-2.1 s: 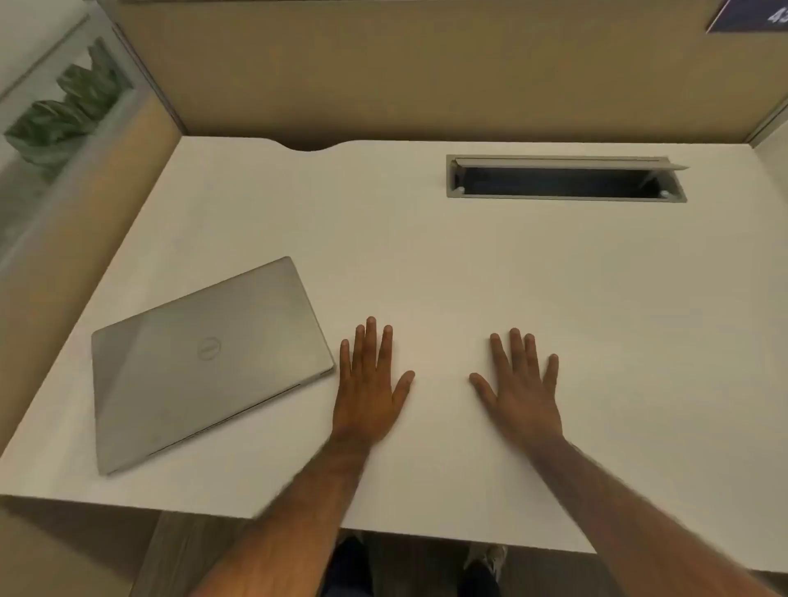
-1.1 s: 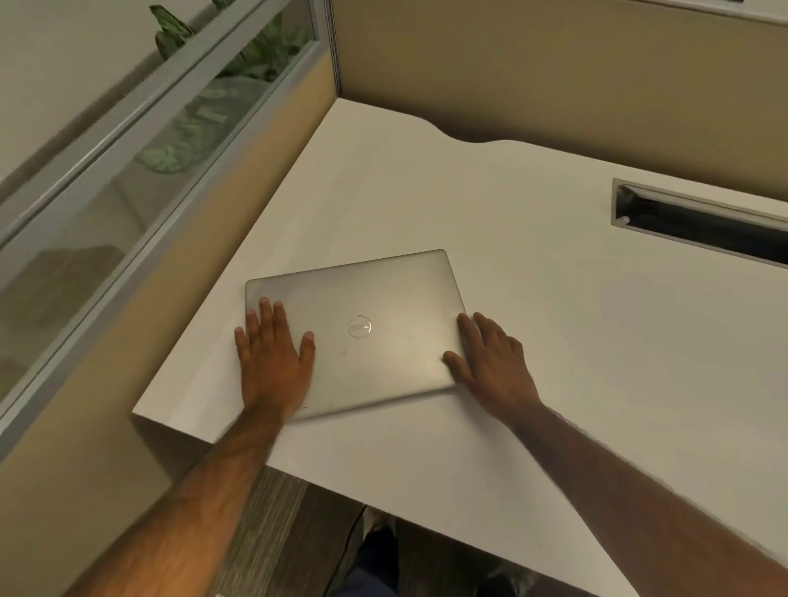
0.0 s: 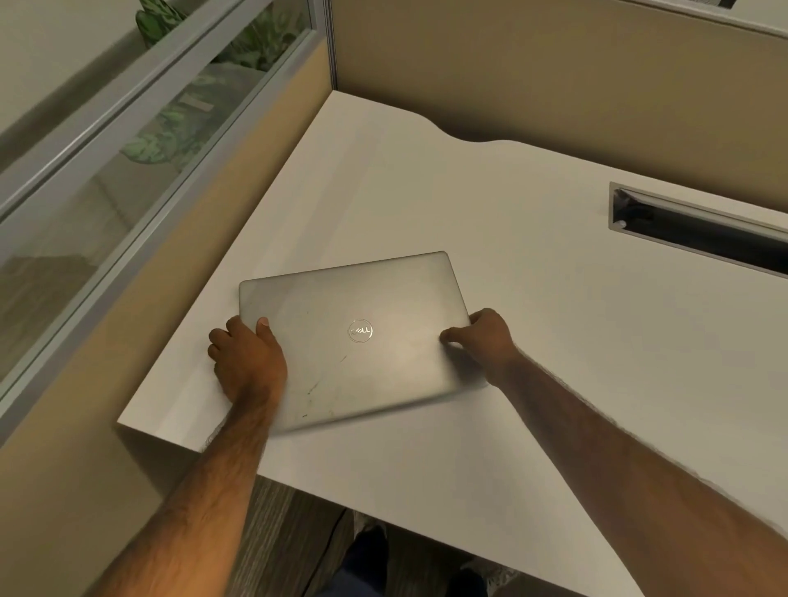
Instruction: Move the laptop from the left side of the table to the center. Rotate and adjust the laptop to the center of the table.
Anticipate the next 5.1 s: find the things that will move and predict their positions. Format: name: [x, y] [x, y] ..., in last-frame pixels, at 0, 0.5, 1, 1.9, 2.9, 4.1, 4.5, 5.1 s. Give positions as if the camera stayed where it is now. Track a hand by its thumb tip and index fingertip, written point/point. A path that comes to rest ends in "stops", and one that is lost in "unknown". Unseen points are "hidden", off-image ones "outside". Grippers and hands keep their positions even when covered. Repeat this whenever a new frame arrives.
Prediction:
silver Dell laptop: [361, 331] [381, 330] [492, 331] [659, 364] [653, 360] [656, 361] [659, 362] [679, 372]
left hand: [260, 322]/[238, 330] [285, 308]/[262, 318] [404, 297]/[377, 306] [573, 328]/[535, 333] [578, 322]/[543, 320] [657, 303]/[629, 301] [689, 277]/[626, 290] [725, 275]/[642, 292]
right hand: [442, 336]/[460, 334] [467, 347]/[484, 336] [584, 362]/[602, 354] [758, 400]/outside [757, 395]/[764, 395] [733, 417]/[677, 419] [763, 437]/[672, 432] [774, 436]/[708, 435]

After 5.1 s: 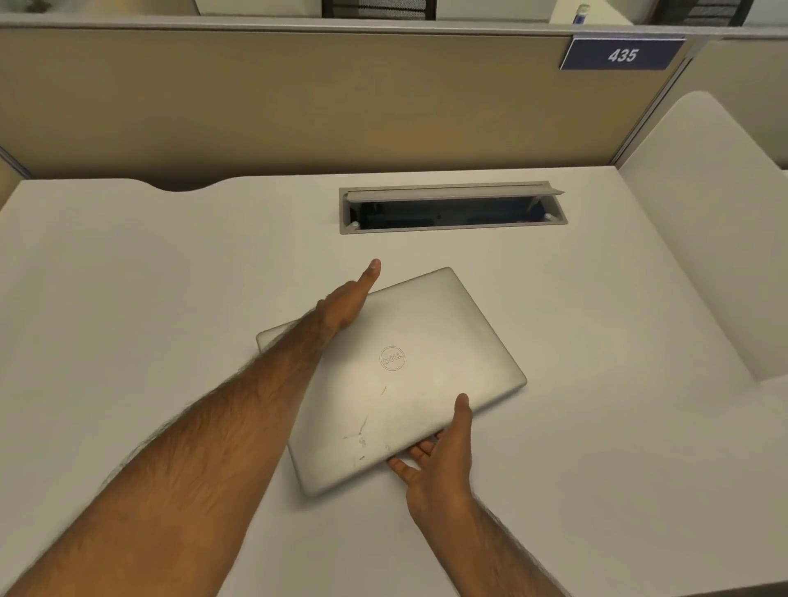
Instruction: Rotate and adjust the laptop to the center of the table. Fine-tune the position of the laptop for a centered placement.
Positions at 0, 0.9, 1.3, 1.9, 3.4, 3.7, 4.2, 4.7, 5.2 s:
silver Dell laptop: [392, 358] [402, 344] [409, 339] [412, 340] [416, 340] [427, 338] [417, 325] stops
left hand: [379, 257]/[364, 288] [324, 283]/[331, 309] [327, 300]/[334, 330] [356, 311]/[337, 342] [370, 347]/[333, 348] [385, 364]/[350, 370] [407, 386]/[393, 397] [409, 393]/[405, 396] [358, 348]/[354, 376]
right hand: [455, 395]/[429, 410] [480, 324]/[482, 366] [475, 302]/[487, 341] [466, 302]/[479, 331] [446, 338]/[488, 340] [454, 305]/[491, 319] [419, 277]/[445, 271] [417, 280]/[436, 274] [474, 302]/[490, 290]

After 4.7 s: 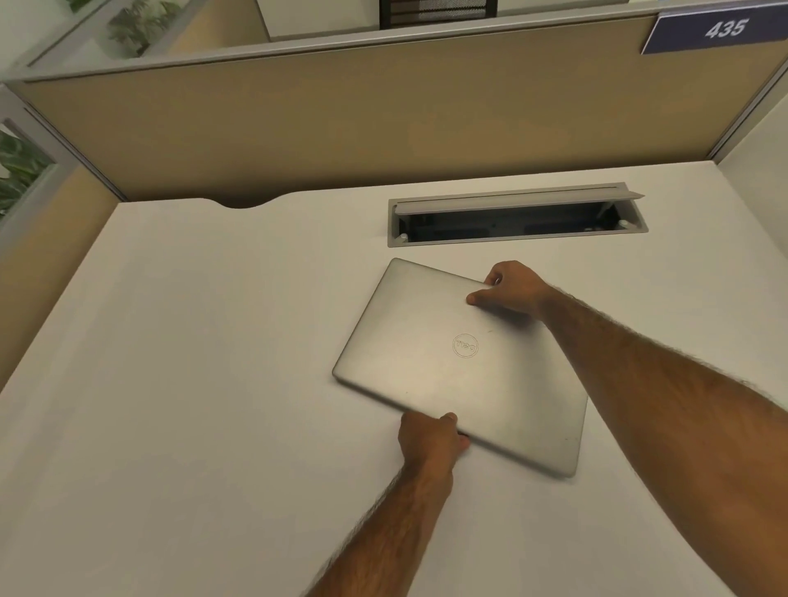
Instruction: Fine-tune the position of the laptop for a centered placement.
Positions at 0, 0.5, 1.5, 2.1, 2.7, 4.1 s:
silver Dell laptop: [464, 345] [465, 345] [469, 344] [483, 352] [489, 360] [490, 362]
left hand: [453, 421]/[449, 423] [400, 370]/[395, 399] [379, 304]/[370, 302] [386, 347]/[374, 341] [380, 363]/[370, 351] [433, 378]/[401, 344]
right hand: [467, 297]/[488, 290] [530, 324]/[550, 309] [571, 364]/[584, 394] [585, 366]/[590, 360] [590, 368]/[598, 361] [568, 374]/[598, 343]

